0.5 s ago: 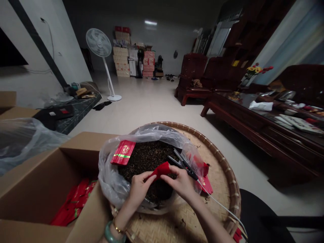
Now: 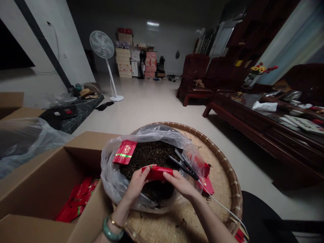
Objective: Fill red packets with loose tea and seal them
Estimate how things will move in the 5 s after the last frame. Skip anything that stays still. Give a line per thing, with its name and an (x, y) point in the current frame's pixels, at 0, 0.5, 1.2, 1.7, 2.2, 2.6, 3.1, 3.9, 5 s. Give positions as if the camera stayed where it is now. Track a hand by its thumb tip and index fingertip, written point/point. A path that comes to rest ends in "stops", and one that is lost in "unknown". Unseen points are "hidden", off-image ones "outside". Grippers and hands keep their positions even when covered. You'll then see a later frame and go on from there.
red tea packet: (157, 173) (156, 174) (139, 164) (139, 162) (137, 161) (138, 162) (141, 161) (142, 162) (149, 165)
left hand: (150, 166)/(156, 168) (150, 178)/(157, 165) (142, 166)/(139, 158) (142, 164)/(139, 156) (140, 163)/(136, 156) (141, 164)/(137, 157) (144, 164)/(140, 157) (143, 166)/(141, 158) (151, 169)/(149, 159)
right hand: (162, 174)/(155, 175) (157, 172)/(150, 177) (156, 166)/(149, 156) (153, 164)/(149, 155) (157, 158)/(154, 153) (154, 166)/(148, 160) (166, 159)/(165, 153) (150, 167)/(150, 159) (167, 150)/(164, 148)

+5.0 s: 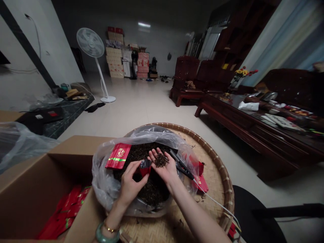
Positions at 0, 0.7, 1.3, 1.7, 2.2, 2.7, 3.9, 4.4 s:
red tea packet: (144, 169) (150, 169) (153, 167) (150, 170) (150, 170) (149, 171) (148, 173) (150, 170)
handful of loose tea leaves: (161, 160) (164, 164) (164, 155) (158, 151) (154, 151) (152, 153) hidden hidden
left hand: (146, 172)/(145, 162) (150, 174)/(152, 159) (148, 166)/(153, 159) (150, 164)/(151, 163) (150, 165)/(150, 163) (149, 164)/(150, 163) (149, 167)/(151, 166) (150, 163)/(150, 163)
right hand: (162, 152)/(159, 149) (165, 150)/(158, 155) (168, 145)/(163, 143) (162, 140)/(158, 140) (159, 140)/(154, 141) (157, 141)/(148, 144) (152, 163)/(146, 157) (155, 159)/(148, 155)

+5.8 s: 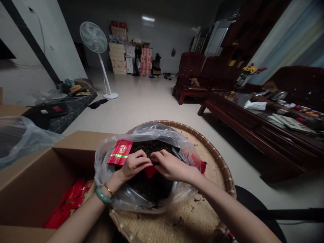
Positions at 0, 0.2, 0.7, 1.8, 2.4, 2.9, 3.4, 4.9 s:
left hand: (150, 164)/(152, 163) (150, 164)/(152, 163) (151, 165)/(153, 163) (150, 172)/(150, 173) (145, 168)/(149, 166) (142, 171)/(148, 162) (156, 172)/(155, 164) (147, 166)/(148, 164)
right hand: (157, 166)/(150, 157) (156, 168)/(147, 155) (158, 162)/(153, 156) (155, 166)/(151, 169) (155, 164)/(154, 163) (148, 172)/(148, 169) (154, 166)/(156, 166) (165, 172)/(162, 167)

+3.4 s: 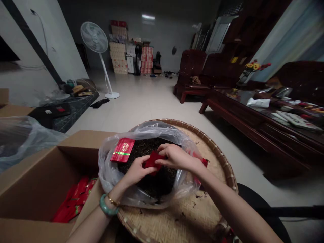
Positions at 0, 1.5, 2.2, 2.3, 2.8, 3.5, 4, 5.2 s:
left hand: (157, 168)/(157, 161) (149, 162)/(149, 161) (149, 162)/(151, 163) (150, 162)/(152, 162) (147, 160)/(150, 160) (150, 159)/(153, 159) stops
right hand: (155, 163)/(157, 162) (166, 169)/(163, 164) (165, 155)/(165, 151) (163, 151)/(163, 147) (153, 156)/(150, 154) (161, 154)/(156, 153) (166, 145)/(162, 142) (157, 158)/(156, 157)

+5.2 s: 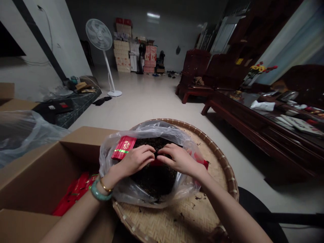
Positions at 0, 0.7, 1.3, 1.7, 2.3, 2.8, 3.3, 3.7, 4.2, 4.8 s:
red tea packet: (157, 161) (158, 163) (162, 164) (157, 170) (156, 177) (153, 178) (161, 182) (161, 178) (161, 177) (157, 175)
black handheld heat sealer: (195, 161) (195, 161) (195, 161) (195, 161) (195, 161) (195, 161) (195, 161) (195, 161) (195, 161) (184, 156)
left hand: (152, 159)/(154, 160) (154, 159)/(156, 158) (165, 165)/(165, 162) (166, 174)/(165, 165) (164, 181)/(164, 178) (163, 183)/(160, 182) (168, 180)/(167, 176) (161, 164)/(162, 170) (169, 173)/(166, 169) (166, 171)/(163, 167)
right hand: (159, 158)/(158, 156) (161, 161)/(163, 162) (166, 155)/(165, 155) (164, 175)/(163, 174) (158, 189)/(159, 182) (158, 182)/(155, 181) (164, 171)/(170, 178) (163, 164)/(164, 162) (162, 164)/(163, 165) (180, 161)/(181, 153)

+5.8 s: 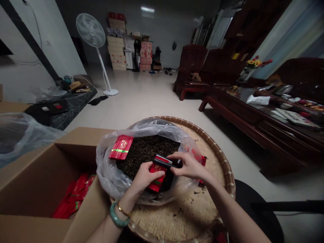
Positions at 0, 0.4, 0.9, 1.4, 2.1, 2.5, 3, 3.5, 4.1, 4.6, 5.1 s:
red tea packet: (157, 175) (157, 175) (159, 173) (159, 173) (159, 172) (159, 176) (162, 147) hidden hidden hidden hidden
red tea packet: (121, 147) (121, 147) (121, 147) (121, 147) (121, 147) (121, 147) (121, 147) (123, 144) (152, 156) (154, 159) (158, 170)
black handheld heat sealer: (169, 162) (169, 161) (172, 160) (172, 159) (181, 154) (188, 163) stops
left hand: (166, 173)/(163, 168) (166, 173)/(164, 171) (168, 171)/(165, 169) (168, 170)/(165, 168) (167, 169)/(164, 166) (162, 159)/(162, 165) (147, 154)/(149, 151) (128, 147)/(127, 146) (145, 158)/(150, 155) (151, 160)/(146, 154) (161, 171)/(160, 163)
right hand: (173, 169)/(166, 160) (171, 166)/(165, 160) (175, 165)/(168, 158) (173, 165)/(167, 159) (174, 157)/(173, 151) (163, 161)/(165, 166) (170, 143)/(171, 144) (161, 149)/(158, 150) (161, 153)/(158, 149) (164, 158)/(166, 148) (167, 160)/(162, 154)

